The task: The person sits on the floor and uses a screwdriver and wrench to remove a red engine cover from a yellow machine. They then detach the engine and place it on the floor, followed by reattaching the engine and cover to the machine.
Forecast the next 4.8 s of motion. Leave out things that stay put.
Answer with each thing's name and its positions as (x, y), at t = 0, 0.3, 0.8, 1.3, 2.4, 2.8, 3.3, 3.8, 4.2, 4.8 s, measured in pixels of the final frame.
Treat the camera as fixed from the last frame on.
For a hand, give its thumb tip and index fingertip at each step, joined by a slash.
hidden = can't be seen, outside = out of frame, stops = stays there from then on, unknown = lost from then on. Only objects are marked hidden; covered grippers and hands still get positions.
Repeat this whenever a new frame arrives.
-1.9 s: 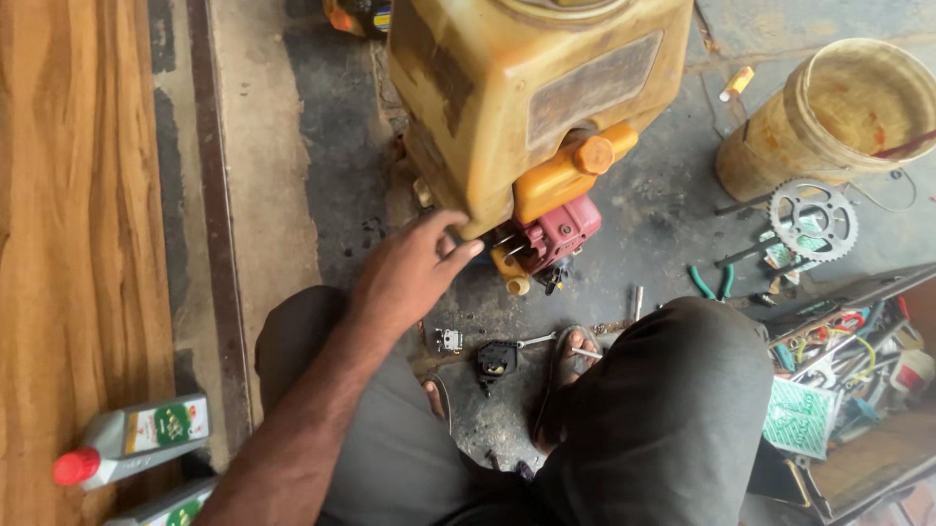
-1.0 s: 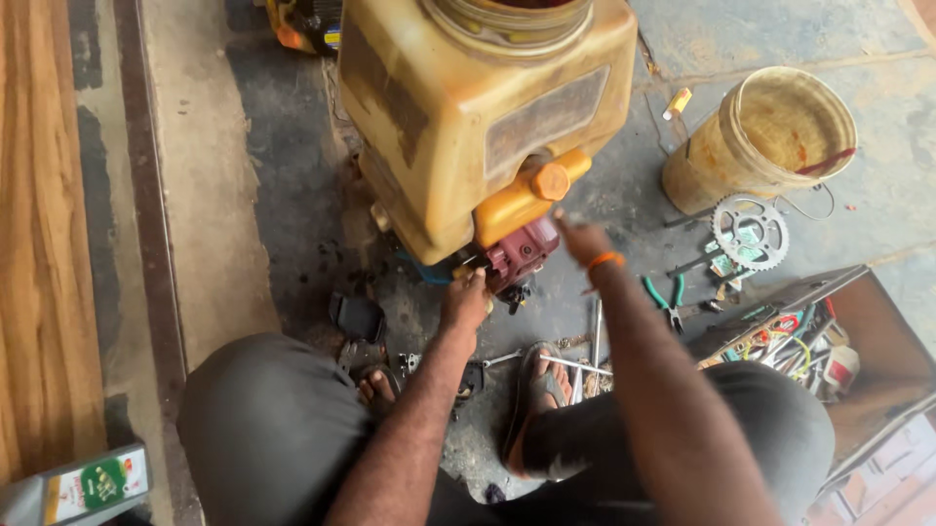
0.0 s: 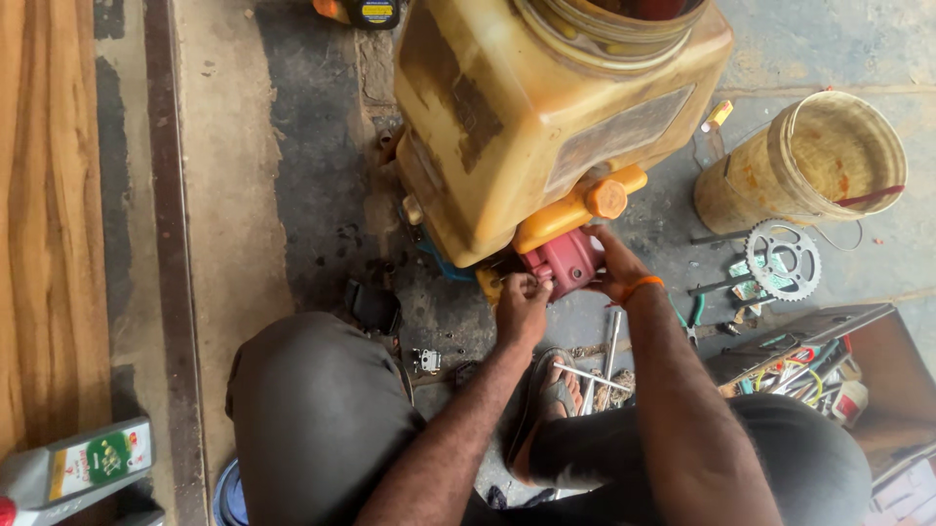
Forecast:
red engine cover: (565, 262) (563, 283) (606, 346) (597, 301) (585, 297) stops
left hand: (551, 281)/(536, 284) (560, 313)/(543, 320) (597, 387)/(576, 378) (446, 261)/(432, 246) (457, 291)/(456, 257) (445, 276)/(447, 253) (382, 304)/(370, 269) (323, 300)/(303, 267) (260, 354)/(199, 316) (500, 299)/(462, 244)
right hand: (583, 222)/(571, 244) (602, 255)/(581, 254) (633, 312)/(627, 316) (631, 283)/(608, 293) (913, 244)/(894, 221) (635, 419)/(629, 413) (557, 457)/(552, 447) (615, 489)/(622, 482) (588, 443)/(588, 431) (788, 312)/(790, 315)

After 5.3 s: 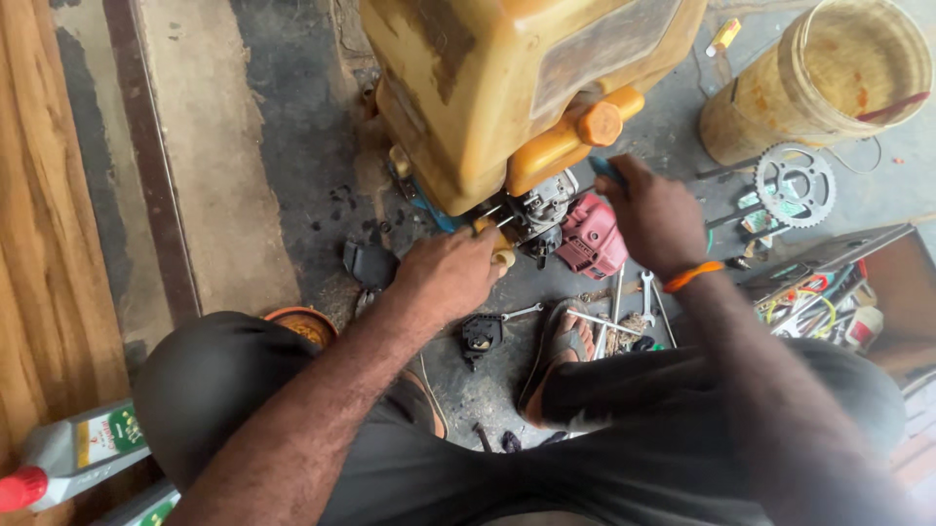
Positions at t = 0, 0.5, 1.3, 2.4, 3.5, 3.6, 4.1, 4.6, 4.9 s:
teal-handled T screwdriver: (601, 172) (589, 181) (579, 179) (572, 175) hidden hidden hidden hidden (558, 191)
left hand: (497, 271)/(481, 247) (476, 265)/(482, 246) (474, 262)/(477, 243) (539, 200)/(543, 162) (553, 202)/(568, 155) (547, 196)/(563, 161) (550, 192)/(559, 177) (553, 199)/(566, 157) (542, 222)/(526, 188)
right hand: (600, 184)/(612, 174) (585, 187)/(596, 178) (575, 185)/(587, 183) (562, 187)/(586, 183) (573, 174)/(580, 162) (578, 173)/(582, 169) (570, 177)/(582, 175) (557, 207)/(561, 171) (552, 209)/(565, 173)

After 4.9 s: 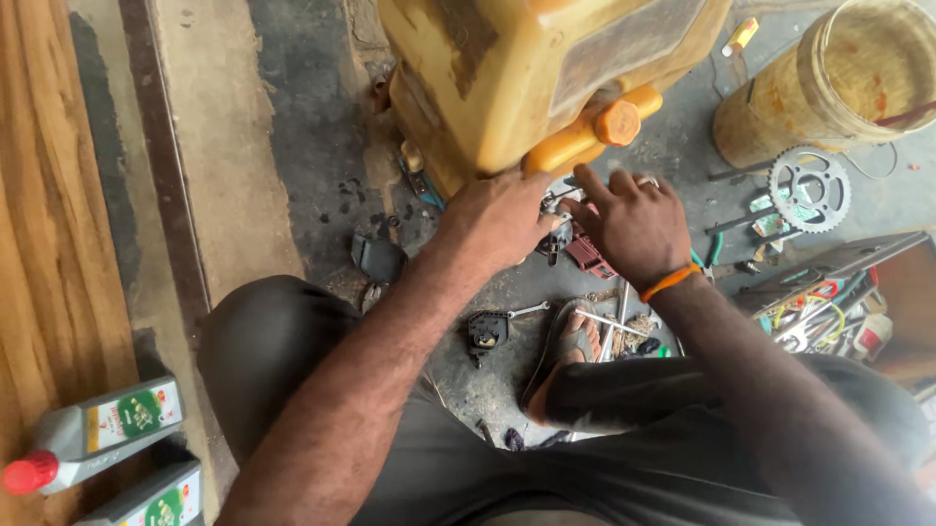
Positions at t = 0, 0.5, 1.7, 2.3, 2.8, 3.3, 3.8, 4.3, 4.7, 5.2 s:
teal-handled T screwdriver: (573, 190) (589, 176) (592, 171) (594, 169) (576, 173) (588, 175) (579, 172) (580, 184) (669, 212) (629, 252)
left hand: (556, 221)/(540, 185) (532, 239)/(511, 204) (517, 254)/(491, 222) (513, 258)/(491, 227) (512, 259)/(492, 227) (511, 260)/(493, 226) (529, 229)/(517, 211) (541, 204)/(538, 193) (540, 199)/(542, 194) (548, 205)/(543, 200)
right hand: (566, 207)/(581, 171) (595, 194)/(604, 149) (592, 189)/(597, 159) (589, 168)/(605, 158) (596, 176)/(585, 163) (590, 195)/(597, 160) (595, 169)/(619, 150) (589, 188)/(574, 172) (680, 222)/(665, 203) (625, 263)/(607, 243)

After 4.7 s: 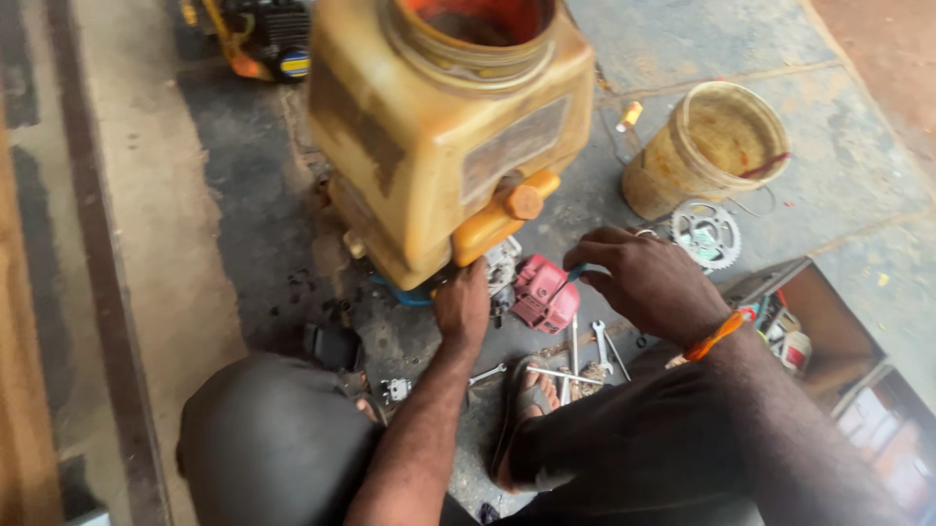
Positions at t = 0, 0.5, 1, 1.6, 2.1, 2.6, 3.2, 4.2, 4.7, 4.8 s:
teal-handled T screwdriver: (576, 273) (551, 311) (554, 294) (548, 288) stops
right hand: (586, 281)/(572, 267) (549, 321)/(532, 306) (562, 303)/(544, 284) (551, 297)/(536, 282) stops

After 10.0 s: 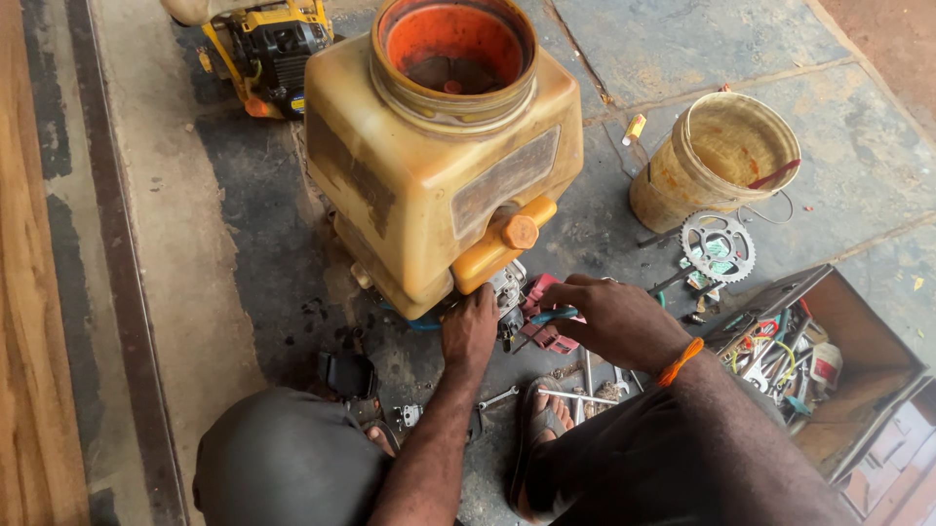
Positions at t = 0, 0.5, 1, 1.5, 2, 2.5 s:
teal-handled T screwdriver: (550, 316) (550, 317) (549, 317) (551, 317) (569, 324) (556, 331)
left hand: (496, 299)/(486, 290) (495, 297)/(486, 292) (496, 296)/(485, 293) (495, 298)/(483, 288) (469, 337)/(455, 340) (437, 381)/(429, 381)
right hand: (552, 329)/(542, 304) (553, 329)/(540, 304) (554, 330)/(537, 303) (553, 329)/(541, 307) (568, 334)/(562, 314) (555, 344)/(549, 318)

